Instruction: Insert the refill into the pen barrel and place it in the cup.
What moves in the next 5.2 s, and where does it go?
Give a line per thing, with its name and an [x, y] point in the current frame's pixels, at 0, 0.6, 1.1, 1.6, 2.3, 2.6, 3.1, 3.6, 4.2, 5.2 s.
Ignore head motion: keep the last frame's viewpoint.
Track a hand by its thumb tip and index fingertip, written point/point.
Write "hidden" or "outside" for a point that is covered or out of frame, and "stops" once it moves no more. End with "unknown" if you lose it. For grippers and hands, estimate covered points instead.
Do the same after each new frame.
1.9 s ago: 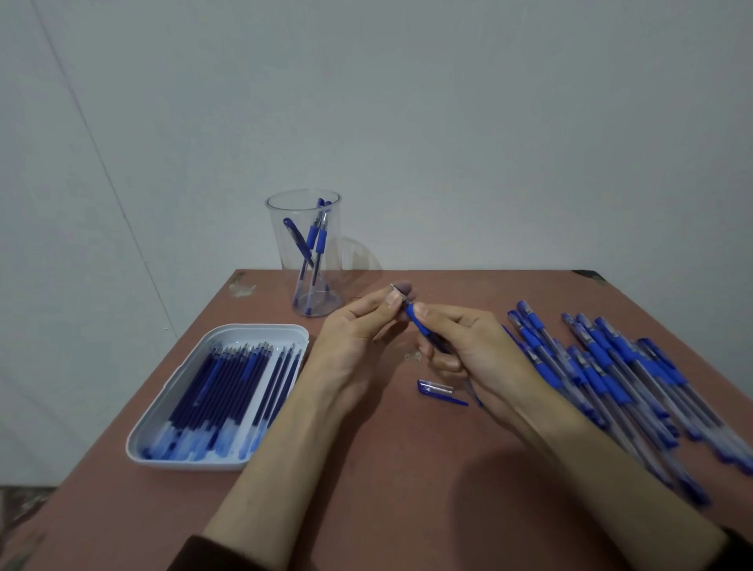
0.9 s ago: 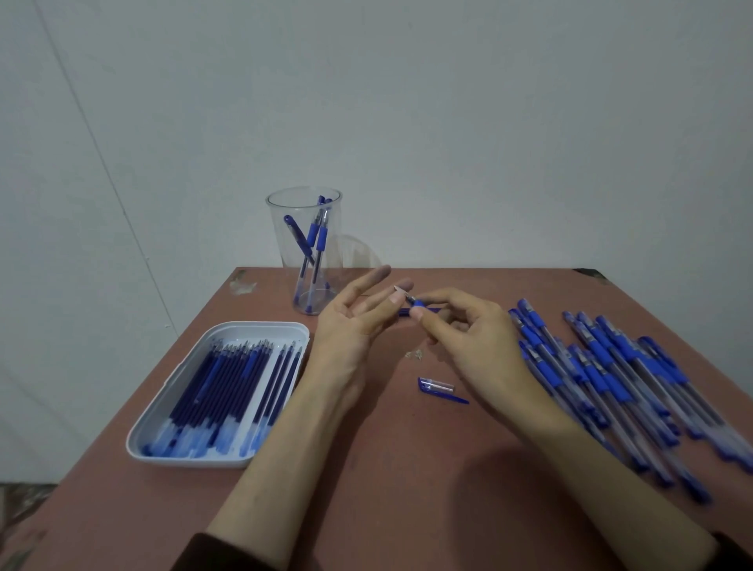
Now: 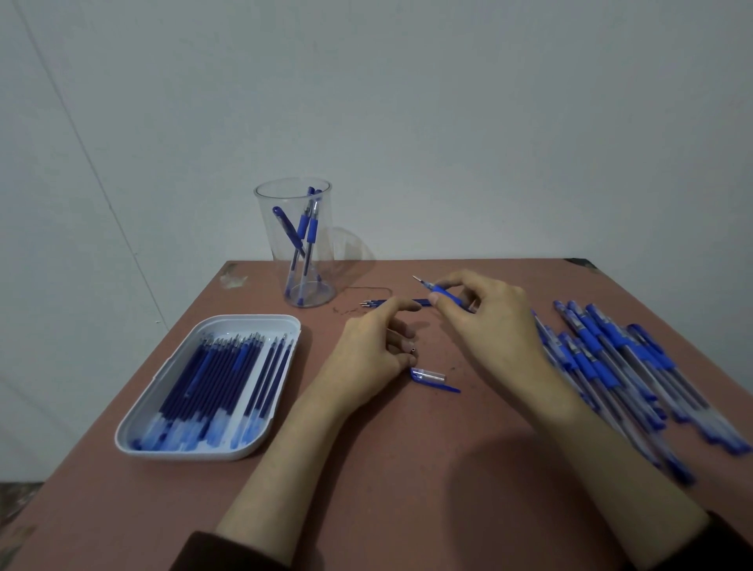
clear pen barrel with blue grip: [460, 303] [457, 303] [444, 310] [492, 290] [488, 282] [478, 288] [429, 318] [426, 322] [427, 321] [441, 307]
blue ink refill: [420, 280] [418, 282] [391, 289] [368, 269] [414, 290] [409, 299] [396, 296] [396, 296] [396, 296] hidden
blue ink refill: hidden hidden hidden hidden hidden hidden hidden [263, 375] [260, 341] [349, 280]
left hand: [409, 358]/[427, 308] [421, 338]/[420, 307] [368, 272]/[373, 274] [343, 262]/[337, 261] [379, 287]/[395, 287] [371, 290]/[388, 291] [333, 291]/[337, 294] [276, 362]/[240, 373] [265, 325]/[257, 340] [351, 276]/[339, 271]
right hand: [432, 290]/[432, 287] [429, 294]/[427, 291] [419, 307]/[411, 301] [480, 286]/[471, 280] [473, 275]/[466, 269] [465, 283]/[458, 278] [420, 315]/[406, 310] [418, 323]/[403, 319] [415, 320]/[404, 315] [423, 305]/[415, 300]

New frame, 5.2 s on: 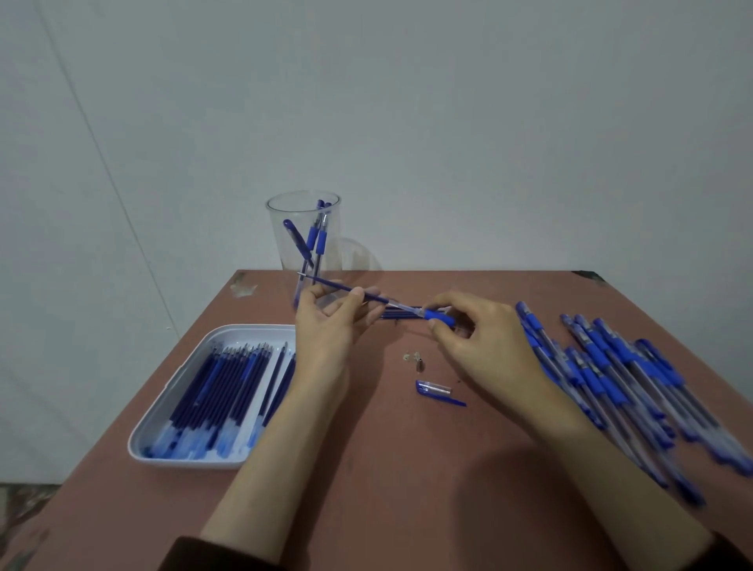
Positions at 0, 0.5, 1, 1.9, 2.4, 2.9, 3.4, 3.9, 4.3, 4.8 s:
clear pen barrel with blue grip: [447, 320] [445, 321] [448, 306] [448, 305] [449, 321] [431, 314] [435, 319] [439, 339] [477, 324] [462, 316]
clear pen cap with blue clip: [437, 391] [437, 391] [437, 391] [437, 391] [437, 391] [437, 391] [437, 391] [437, 391] [443, 397] [391, 323]
small silver pen tip cone: [419, 364] [419, 364] [419, 364] [391, 297] [407, 311] [403, 290] [403, 287] [401, 294] [446, 265] [420, 303]
blue ink refill: [356, 292] [365, 296] [412, 274] [426, 291] hidden hidden hidden hidden hidden hidden
left hand: [359, 288]/[347, 284] [368, 291]/[357, 284] [408, 311]/[416, 295] [394, 300]/[395, 289] [411, 308]/[413, 301] [407, 294]/[400, 273] [418, 291]/[419, 289] [411, 298]/[424, 299] [456, 383]/[451, 359] [404, 332]/[402, 316]
right hand: [429, 318]/[421, 313] [424, 322]/[419, 312] [436, 302]/[428, 295] [437, 304]/[430, 295] [426, 317]/[414, 307] [420, 304]/[416, 307] [421, 304]/[416, 305] [418, 316]/[415, 321] [457, 288]/[455, 294] [444, 314]/[439, 312]

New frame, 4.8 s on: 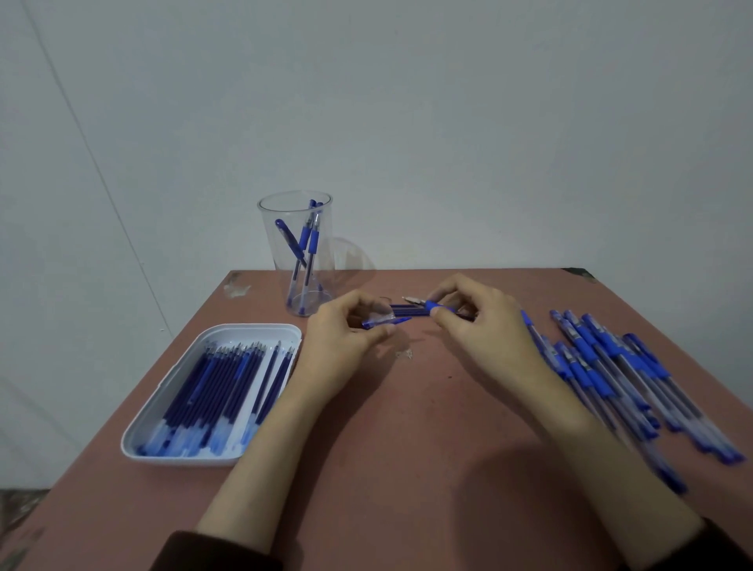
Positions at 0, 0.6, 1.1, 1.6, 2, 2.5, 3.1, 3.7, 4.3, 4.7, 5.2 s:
clear pen barrel with blue grip: [452, 312] [451, 317] [444, 332] [461, 318] [454, 326] [378, 235] [288, 137] [267, 150] [294, 250] stops
clear pen cap with blue clip: [382, 320] [383, 317] [410, 327] [440, 306] [431, 311] [366, 182] [278, 61] [246, 87] [286, 221] [293, 210] [293, 210]
small silver pen tip cone: [411, 300] [408, 317] hidden hidden hidden hidden hidden hidden hidden hidden hidden
left hand: [396, 329]/[393, 314] [391, 324]/[394, 306] [417, 342]/[420, 312] [412, 338]/[409, 298] [408, 332]/[406, 297] [333, 245]/[238, 194] [323, 255]/[269, 223] [325, 256]/[268, 222] [324, 256]/[269, 223] [318, 255]/[253, 228] [439, 340]/[461, 332]
right hand: [435, 311]/[429, 309] [438, 320]/[429, 318] [389, 327]/[413, 340] [419, 294]/[457, 332] [409, 302]/[423, 310] [359, 197]/[359, 184] [275, 69]/[276, 60] [240, 88]/[244, 86] [290, 203]/[280, 218] [322, 189]/[311, 186] [510, 309]/[513, 315]

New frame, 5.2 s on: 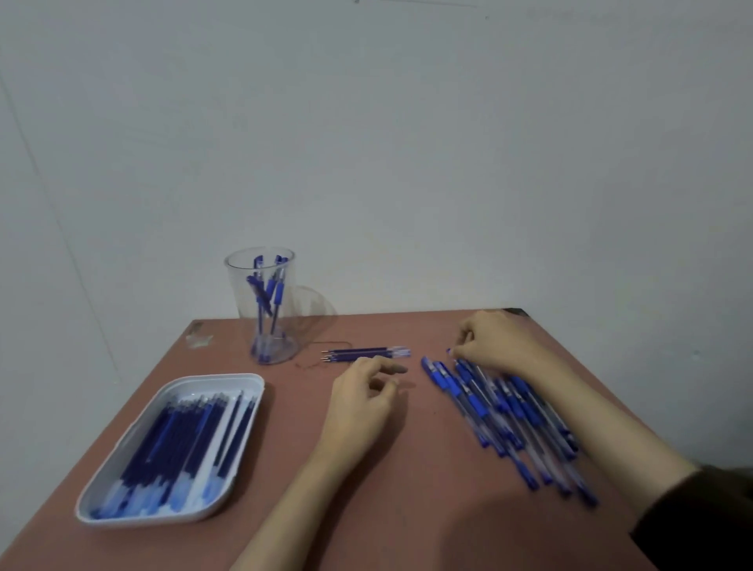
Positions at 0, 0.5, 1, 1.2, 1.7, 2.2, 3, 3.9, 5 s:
clear pen barrel with blue grip: hidden hidden [383, 348] [370, 368] [383, 374] [394, 355] [357, 388] [368, 372] [393, 360]
clear pen cap with blue clip: hidden hidden [343, 341] [336, 361] [340, 368] [385, 436] stops
small silver pen tip cone: hidden hidden hidden hidden hidden [356, 334] [325, 351] [328, 359] hidden
left hand: [393, 382]/[411, 374] [398, 385]/[415, 373] [336, 359]/[333, 316] [319, 381]/[332, 332] [339, 364]/[347, 352] [377, 424]/[378, 415] [326, 346]/[336, 352] [329, 350]/[323, 340] [359, 400]/[359, 369]
right hand: [455, 350]/[458, 356] [472, 349]/[491, 359] [369, 347]/[358, 342] [344, 365]/[342, 361] [343, 370]/[344, 355] [373, 351]/[363, 339] [337, 362]/[320, 383] [344, 371]/[341, 368] [369, 354]/[365, 351]

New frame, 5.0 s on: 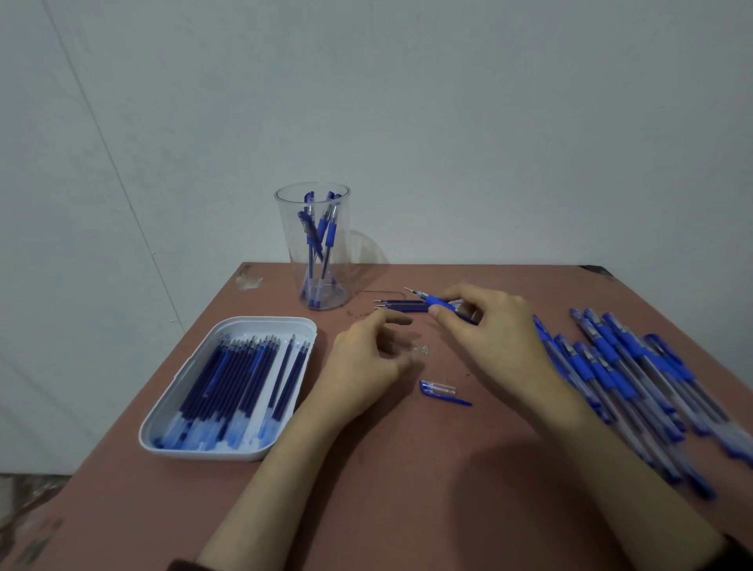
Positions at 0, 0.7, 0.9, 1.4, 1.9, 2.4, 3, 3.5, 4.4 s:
clear pen barrel with blue grip: [460, 313] [425, 311] [427, 317] [431, 317] [452, 309] [486, 278] [475, 283] [448, 307] [436, 323]
blue ink refill: [412, 291] [388, 291] [380, 295] [353, 285] [340, 271] [423, 257] [422, 294] [412, 298] [412, 298]
left hand: [419, 354]/[419, 321] [391, 291]/[401, 286] [361, 280]/[368, 279] [345, 281]/[341, 266] [323, 271]/[318, 265] [412, 258]/[407, 248] [397, 291]/[408, 293] [387, 286]/[398, 284] [291, 372]/[262, 376]
right hand: [433, 304]/[428, 301] [411, 314]/[401, 304] [413, 319]/[407, 314] [423, 323]/[415, 317] [439, 310]/[435, 306] [476, 276]/[468, 271] [462, 281]/[454, 277] [441, 306]/[431, 299] [424, 326]/[420, 321]

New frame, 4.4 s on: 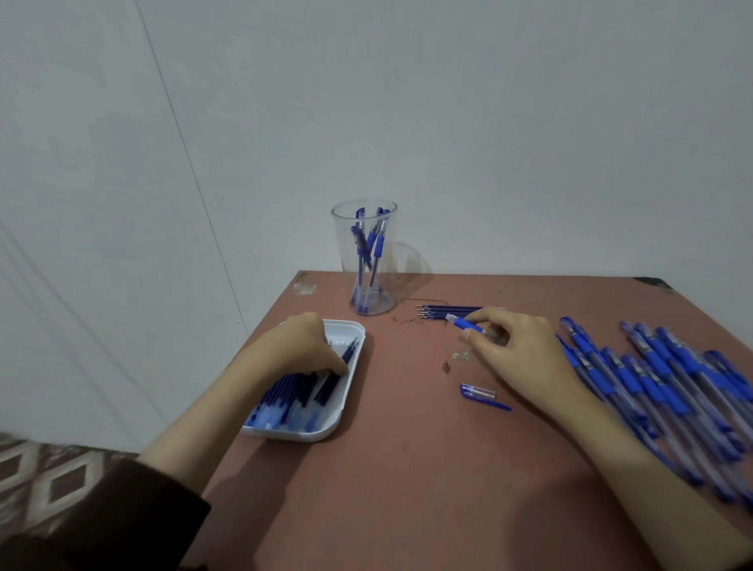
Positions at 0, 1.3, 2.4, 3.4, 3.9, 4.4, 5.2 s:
clear pen barrel with blue grip: [476, 330] [484, 320] [511, 319] [473, 325] [487, 326] [482, 324] [479, 338]
small silver pen tip cone: [447, 366] [447, 366] [447, 360] [439, 302] [450, 280] [446, 281] [436, 293]
blue ink refill: [333, 379] [402, 289] [484, 249] hidden hidden hidden hidden
left hand: [342, 369]/[318, 371] [391, 280]/[390, 276] [452, 356]/[459, 345] [444, 309]/[435, 278] [443, 290]/[461, 295] [438, 290]/[445, 286] [450, 299]/[458, 295]
right hand: [465, 332]/[461, 327] [477, 322]/[466, 314] [495, 290]/[482, 287] [462, 318]/[450, 319] [468, 301]/[451, 306] [461, 303]/[447, 300] [455, 314]/[440, 313]

